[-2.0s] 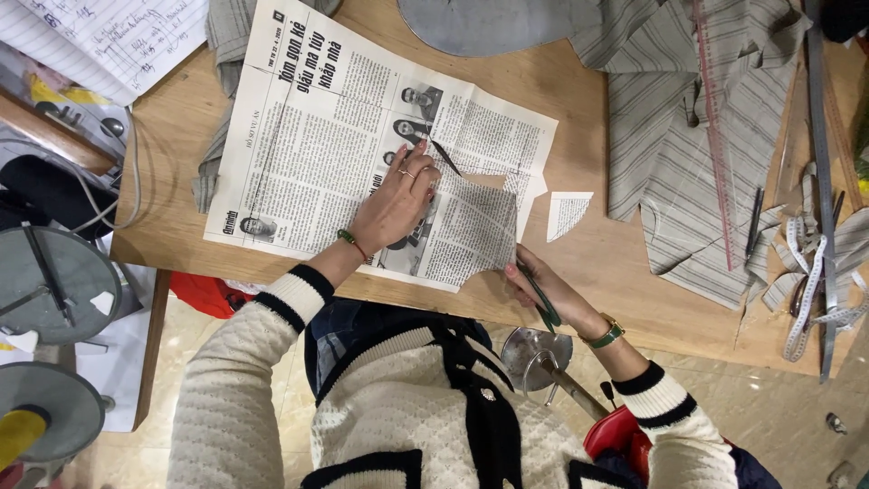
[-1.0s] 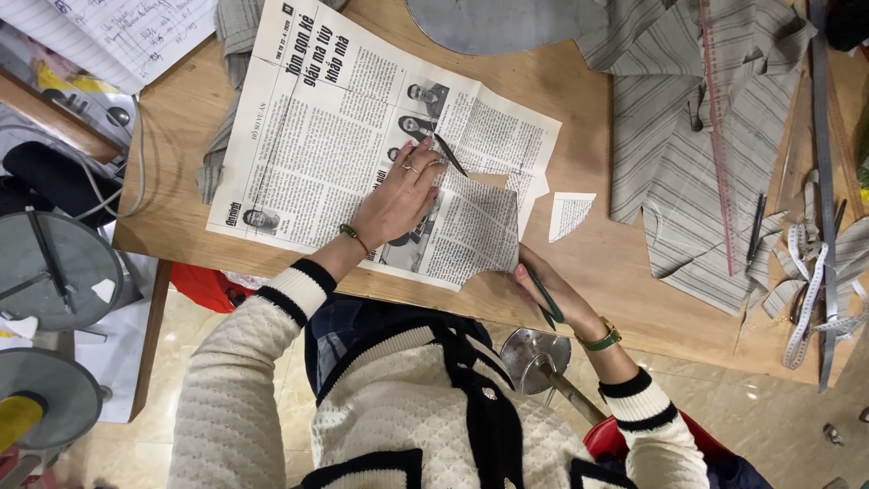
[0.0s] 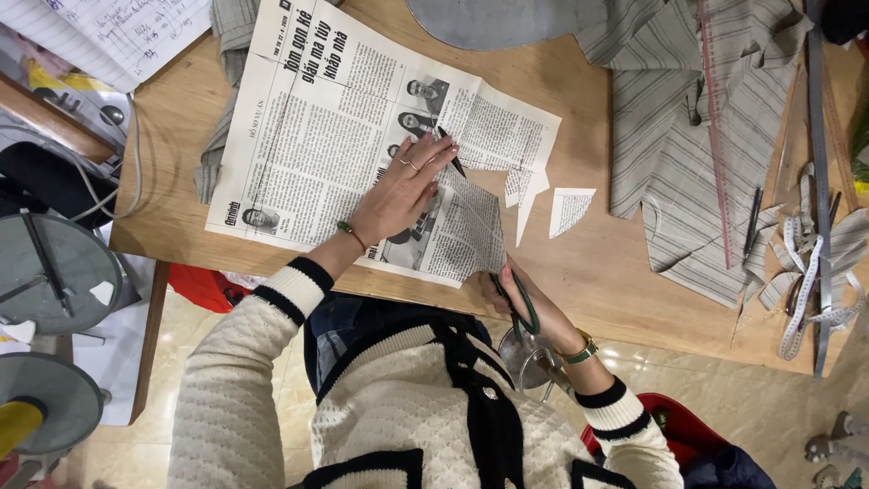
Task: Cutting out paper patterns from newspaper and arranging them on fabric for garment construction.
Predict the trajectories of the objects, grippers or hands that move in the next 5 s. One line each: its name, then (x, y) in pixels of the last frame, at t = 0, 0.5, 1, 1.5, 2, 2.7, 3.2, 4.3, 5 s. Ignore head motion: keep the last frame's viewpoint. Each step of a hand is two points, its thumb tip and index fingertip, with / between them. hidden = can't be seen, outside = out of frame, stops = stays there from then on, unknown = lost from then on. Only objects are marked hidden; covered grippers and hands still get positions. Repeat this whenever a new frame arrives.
large green-handled scissors: (500, 258) (489, 244) (481, 237) (481, 234) (470, 236) (454, 232) (453, 231) (522, 149) (523, 144)
left hand: (437, 182)/(459, 152) (439, 189)/(444, 185) (432, 182)/(426, 178) (423, 166)/(417, 178) (421, 168)/(413, 172) (422, 166)/(414, 172) (426, 179)/(418, 167) (450, 205)/(445, 185) (450, 206)/(444, 183)
right hand: (502, 258)/(473, 275) (500, 261)/(483, 240) (497, 253)/(471, 234) (492, 254)/(476, 230) (476, 254)/(465, 230) (461, 251)/(450, 230) (463, 251)/(448, 234) (550, 157)/(519, 143) (543, 155)/(515, 135)

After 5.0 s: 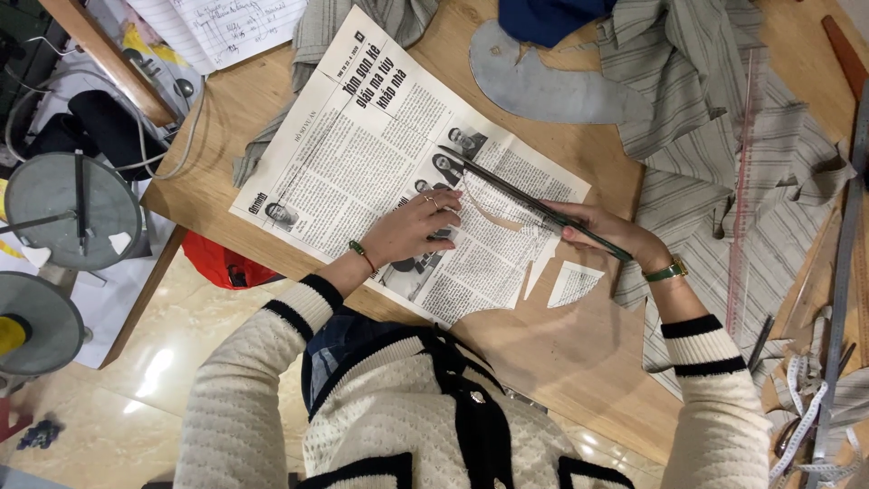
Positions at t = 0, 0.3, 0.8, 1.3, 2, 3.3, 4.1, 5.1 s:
large green-handled scissors: (540, 209) (540, 212) (548, 225) (536, 221) (526, 215) (513, 213) (496, 206) (480, 198)
newspaper sheet: (407, 182) (407, 183) (426, 206) (426, 205) (424, 204) (434, 216) stops
left hand: (457, 247)/(457, 225) (460, 248)/(458, 226) (481, 270)/(477, 246) (480, 270)/(477, 246) (479, 271)/(475, 248) (489, 279)/(484, 257) stops
right hand: (556, 225)/(536, 199) (554, 228)/(536, 203) (565, 243)/(545, 216) (555, 242)/(538, 216) (536, 236)/(518, 207) (533, 236)/(517, 209) (509, 229)/(495, 195) (492, 221)/(481, 186)

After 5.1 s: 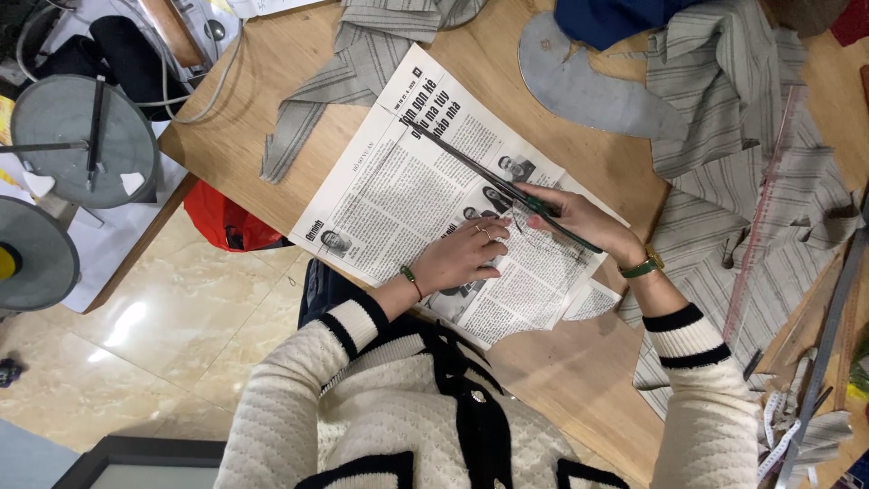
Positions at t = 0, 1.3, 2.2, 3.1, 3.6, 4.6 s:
large green-handled scissors: (511, 193) (428, 370) (351, 393) (355, 376) (354, 355) (351, 364)
newspaper sheet: (456, 204) (488, 200) (469, 211) stops
left hand: (500, 277)/(501, 254) (470, 223)/(482, 214) (385, 235)/(408, 204) (383, 238)/(407, 205) (380, 226)/(405, 200) (375, 184)/(386, 140)
right hand: (521, 218)/(511, 181) (427, 433)/(402, 388) (372, 442)/(313, 436) (342, 408)/(360, 367) (343, 389)/(357, 350) (357, 404)/(343, 360)

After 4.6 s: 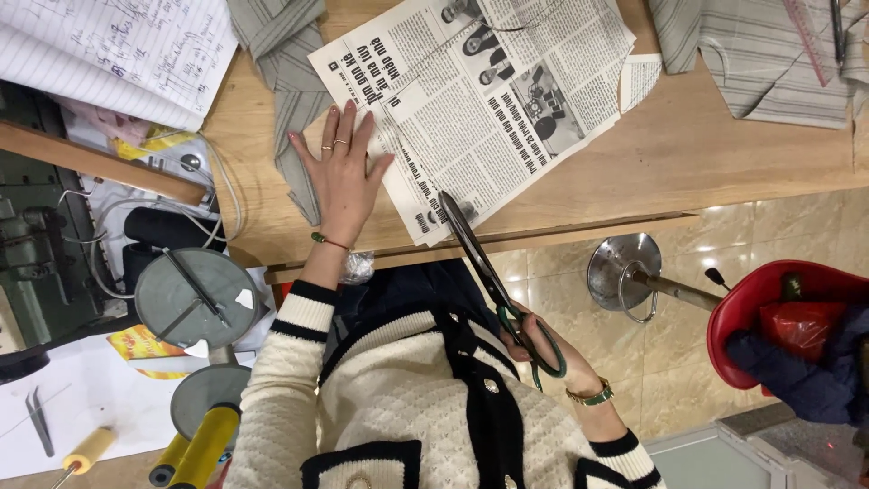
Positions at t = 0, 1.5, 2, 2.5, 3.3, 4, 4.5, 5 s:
large green-handled scissors: (497, 292) (518, 261) (515, 251) (523, 242) (656, 118) (656, 105) stops
newspaper sheet: (475, 102) (481, 91) (520, 140) (513, 124) (486, 72) (482, 71) (470, 69) (468, 70)
newspaper strip with red logo: hidden (436, 211) (406, 163) (426, 210) (455, 194) (272, 159) (273, 173) (270, 173)
left hand: (392, 156)/(369, 115) (457, 240)/(448, 214) (396, 180)/(395, 165) (468, 194)/(466, 155) (489, 155)/(478, 160) (382, 137)/(329, 133) (364, 139)/(371, 117) (389, 141)/(372, 116)
right hand: (528, 311)/(489, 297) (558, 284)/(507, 275) (552, 266)/(512, 301) (548, 261)/(509, 249) (639, 155)/(679, 117) (501, 186)/(505, 140) (475, 187)/(473, 148) (475, 192)/(475, 155)

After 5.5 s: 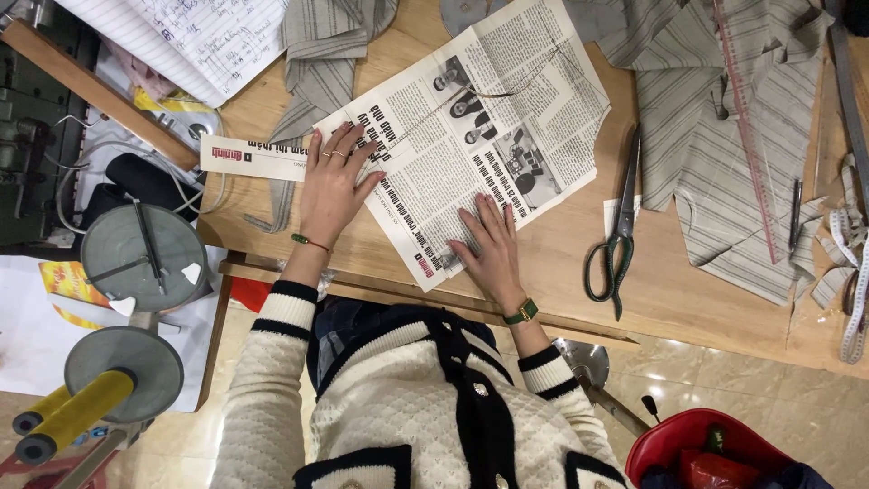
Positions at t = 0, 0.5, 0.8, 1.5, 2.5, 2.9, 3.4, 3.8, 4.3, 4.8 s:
left hand: (387, 172)/(377, 144) (392, 181)/(375, 143) (393, 183)/(376, 143) (394, 181)/(375, 141) (394, 179)/(386, 148) (394, 178)/(384, 147) (394, 187)/(404, 167) (430, 192)/(434, 155) stops
right hand: (447, 241)/(457, 211) (447, 239)/(457, 210) (446, 238)/(457, 208) (451, 234)/(459, 205) (447, 237)/(456, 208) (447, 236)/(456, 208) (448, 235)/(456, 208) (451, 235)/(460, 207) (528, 182)/(546, 160) (562, 158)/(605, 145)

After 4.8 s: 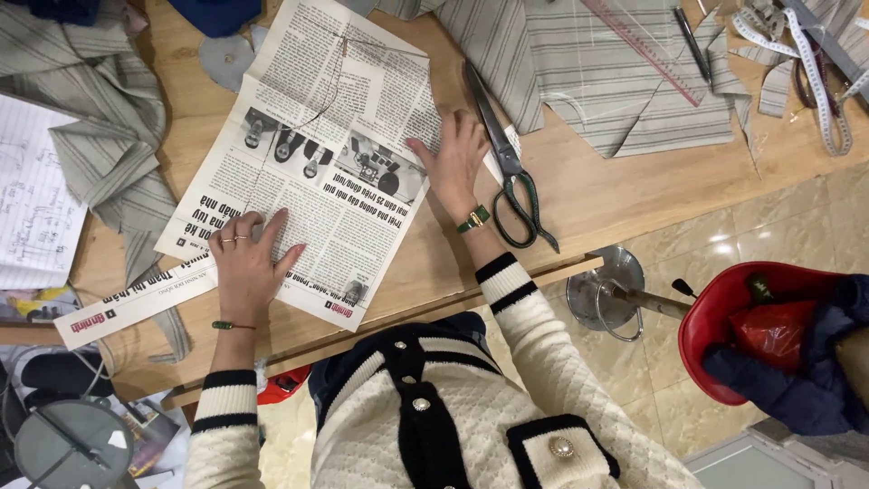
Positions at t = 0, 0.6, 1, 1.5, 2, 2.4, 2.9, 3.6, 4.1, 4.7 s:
large green-handled scissors: (506, 159) (506, 159) (506, 159) (510, 161) (462, 319) (434, 367) (401, 347) (442, 371) (397, 345) (371, 335)
left hand: (303, 246)/(282, 214) (302, 246)/(282, 214) (303, 244)/(303, 199) (310, 246)/(314, 182) (313, 248)/(320, 184) stops
right hand: (410, 141)/(439, 108) (409, 140)/(430, 116) (405, 138)/(427, 112) (504, 206)/(530, 173) (503, 358)/(460, 378) (471, 380)/(448, 423) (416, 382)/(394, 343) (476, 389)/(459, 425) (417, 366)/(409, 386) (386, 358)/(366, 348)

